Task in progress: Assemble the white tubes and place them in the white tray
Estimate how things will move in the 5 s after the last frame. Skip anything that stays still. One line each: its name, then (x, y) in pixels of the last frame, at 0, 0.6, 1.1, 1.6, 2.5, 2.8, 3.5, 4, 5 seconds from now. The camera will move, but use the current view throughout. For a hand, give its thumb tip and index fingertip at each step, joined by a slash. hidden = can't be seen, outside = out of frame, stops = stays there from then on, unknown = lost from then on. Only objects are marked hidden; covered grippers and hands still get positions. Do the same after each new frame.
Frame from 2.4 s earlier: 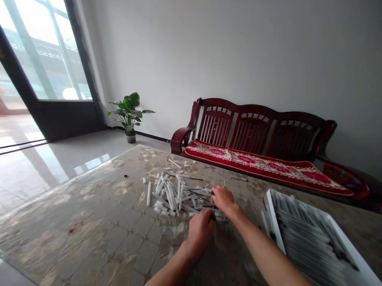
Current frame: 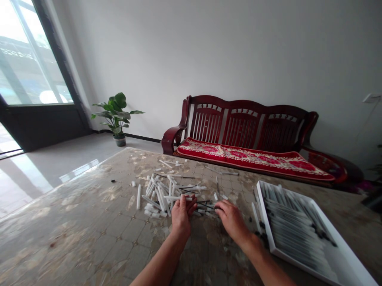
white translucent tube: (178, 199) (192, 200) (188, 199) (187, 200) (189, 202) (193, 202) (199, 205) (201, 205) (205, 208)
small black pen tip: hidden hidden hidden (209, 196) (208, 200) (207, 205) hidden hidden hidden
left hand: (184, 193)/(187, 197) (202, 198)/(200, 203) (196, 194)/(193, 198) (197, 197)/(194, 199) (202, 198)/(197, 201) (205, 202)/(200, 202) (210, 204)/(204, 206) stops
right hand: (217, 209)/(213, 211) (212, 203)/(203, 200) (208, 201)/(203, 205) (208, 198)/(205, 196) (205, 199)/(205, 203) (209, 198)/(210, 210) (213, 202)/(213, 214) (213, 204)/(211, 213) (213, 204)/(213, 217)

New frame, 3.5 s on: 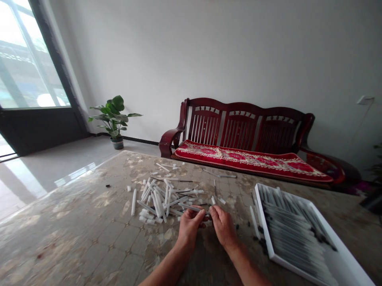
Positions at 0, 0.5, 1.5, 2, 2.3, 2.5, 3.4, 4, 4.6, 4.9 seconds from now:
white translucent tube: (196, 210) (198, 210) (202, 213) (205, 213) (213, 231) (215, 237) (193, 205) (195, 208) (191, 204) (192, 203)
left hand: (207, 209)/(201, 210) (207, 209)/(202, 211) (207, 210)/(202, 212) (211, 211)/(213, 217) (216, 217)/(220, 231) (220, 225)/(222, 234) (196, 201)/(193, 204) (200, 204)/(198, 210) (194, 200)/(192, 204) (195, 200)/(193, 204)
right hand: (210, 207)/(210, 219) (210, 209)/(209, 218) (211, 208)/(211, 222) (221, 204)/(224, 220) (219, 204)/(224, 217) (216, 205)/(222, 218) (206, 213)/(207, 222) (206, 213)/(207, 224) (228, 206)/(222, 195) (226, 208)/(219, 203)

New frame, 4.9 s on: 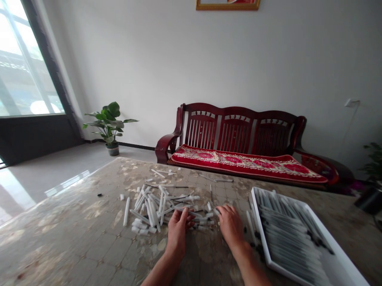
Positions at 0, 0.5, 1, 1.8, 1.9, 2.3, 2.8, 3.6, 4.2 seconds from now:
white translucent tube: (186, 211) (187, 211) (190, 212) (194, 215) (195, 212) (201, 211) (291, 206) (291, 207) hidden
left hand: (189, 207)/(188, 211) (190, 207)/(188, 211) (190, 208)/(187, 210) (194, 210)/(192, 211) (193, 208)/(189, 210) (201, 218)/(200, 216) (203, 218)/(199, 217) (207, 221)/(203, 223) (206, 222)/(203, 224)
right hand: (222, 213)/(215, 209) (219, 214)/(216, 213) (209, 217)/(202, 215) (202, 220)/(204, 221) (202, 218)/(203, 214) (203, 210)/(202, 209) (286, 200)/(284, 203) (295, 204)/(289, 199) (281, 199)/(268, 191)

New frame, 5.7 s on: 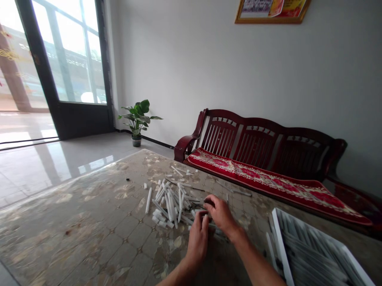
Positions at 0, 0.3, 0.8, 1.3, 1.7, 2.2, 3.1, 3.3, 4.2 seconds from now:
white translucent tube: (198, 211) (193, 211) (187, 211) (186, 211) (186, 209) (190, 212) (198, 213) (200, 215) (195, 210)
thin dark pen refill: hidden hidden hidden (217, 214) (217, 220) (231, 212) (226, 218) (223, 220) hidden
left hand: (209, 216)/(212, 216) (202, 210)/(204, 214) (196, 209)/(198, 211) (194, 208)/(195, 211) (195, 208)/(197, 211) (198, 210)/(200, 212) (205, 212)/(206, 215) (207, 212)/(207, 216) (201, 208)/(200, 211)
right hand: (205, 205)/(201, 203) (211, 215)/(203, 211) (217, 217)/(213, 216) (225, 217)/(217, 216) (223, 224)/(215, 222) (225, 213)/(224, 213) (220, 217)/(218, 217) (218, 219)/(216, 214) (200, 221)/(193, 208)

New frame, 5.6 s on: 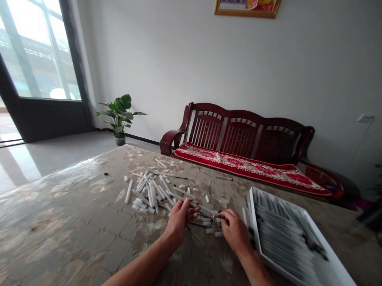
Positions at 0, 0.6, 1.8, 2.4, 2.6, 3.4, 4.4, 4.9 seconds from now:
white translucent tube: (187, 203) (187, 204) (191, 205) (190, 205) (191, 206) (193, 207) stops
left hand: (191, 198)/(190, 202) (189, 199)/(190, 202) (198, 205)/(197, 206) (201, 204)/(198, 208) (201, 204)/(198, 210) (203, 208)/(201, 213) (202, 207)/(200, 213) (202, 206)/(201, 210)
right hand: (224, 218)/(217, 217) (226, 210)/(219, 206) (207, 213)/(204, 212) (208, 209)/(205, 211) (208, 210)/(206, 212) (206, 213)/(203, 224) (205, 212)/(205, 223) (207, 209)/(203, 223)

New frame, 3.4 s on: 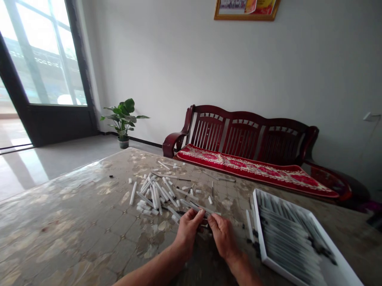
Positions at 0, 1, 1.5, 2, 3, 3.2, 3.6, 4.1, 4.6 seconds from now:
white translucent tube: (196, 209) (196, 208) (197, 206) (198, 198) (207, 208) (208, 207) (207, 210) (210, 211) (289, 238)
left hand: (207, 210)/(205, 215) (205, 209)/(203, 215) (206, 207)/(204, 212) (197, 206)/(200, 208) (199, 210)/(201, 211) (199, 210)/(201, 211) (201, 212)/(203, 212) (207, 219)/(211, 219) (197, 209)/(200, 201)
right hand: (209, 215)/(207, 226) (208, 214)/(208, 225) (210, 211)/(207, 225) (210, 212)/(207, 202) (219, 209)/(216, 207) (220, 208)/(218, 207) (219, 211)/(213, 210) (222, 222)/(216, 221) (296, 242)/(288, 238)

